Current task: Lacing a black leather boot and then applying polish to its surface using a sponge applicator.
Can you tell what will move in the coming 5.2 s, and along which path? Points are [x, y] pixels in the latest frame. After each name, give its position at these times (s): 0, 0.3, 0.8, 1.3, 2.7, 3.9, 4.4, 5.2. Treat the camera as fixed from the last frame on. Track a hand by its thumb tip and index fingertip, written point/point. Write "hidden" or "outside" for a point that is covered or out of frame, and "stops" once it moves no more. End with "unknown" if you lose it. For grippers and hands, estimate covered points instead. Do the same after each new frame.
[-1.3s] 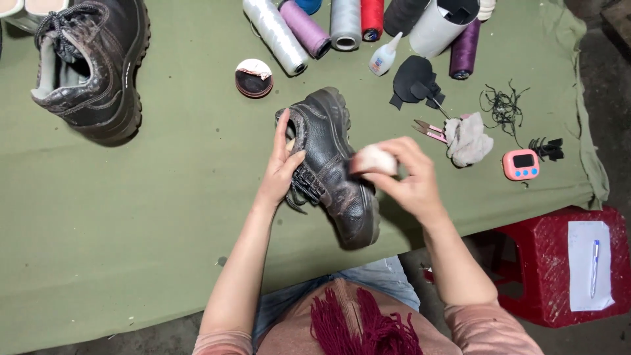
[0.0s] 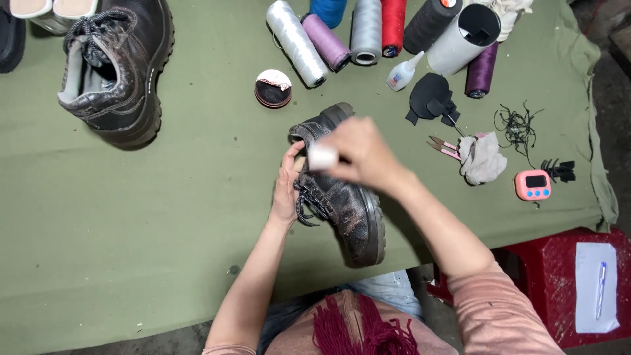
black leather boot: [341, 187] [339, 185] [338, 186] [336, 187] [370, 176] [355, 184] [330, 210] [347, 206]
white sponge applicator with polish stain: [322, 156] [335, 119] [337, 147] [323, 119] [409, 184] [428, 173] [433, 177] [433, 177]
left hand: [279, 167]/[301, 142] [312, 166]/[313, 148] [312, 165]/[313, 147] [298, 157]/[315, 146] [357, 138]/[355, 134] [358, 222]/[365, 183] [318, 228]/[305, 203] [303, 253]/[299, 250]
right hand: [320, 161]/[324, 136] [327, 137]/[335, 111] [334, 157]/[337, 132] [321, 134]/[325, 107] [404, 195]/[404, 174] [425, 185]/[442, 162] [411, 201]/[434, 177] [315, 215]/[303, 188]

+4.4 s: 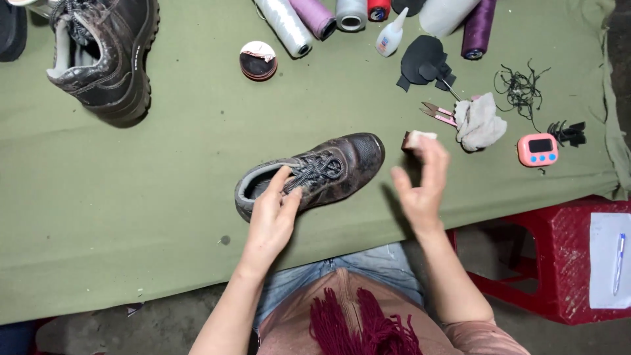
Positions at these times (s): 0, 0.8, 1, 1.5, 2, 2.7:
black leather boot: [312, 177] [325, 170] [311, 162] [307, 170] [339, 168] [347, 169]
left hand: [299, 194]/[287, 171] [280, 216]/[276, 214] [279, 222]/[279, 214] [278, 188]/[281, 165] [335, 197]/[321, 149] [345, 187]/[341, 139]
right hand: [394, 167]/[416, 140] [294, 181]/[279, 152] [282, 179]/[253, 164] [302, 203]/[319, 144] [353, 183]/[346, 134] [372, 185]/[360, 132]

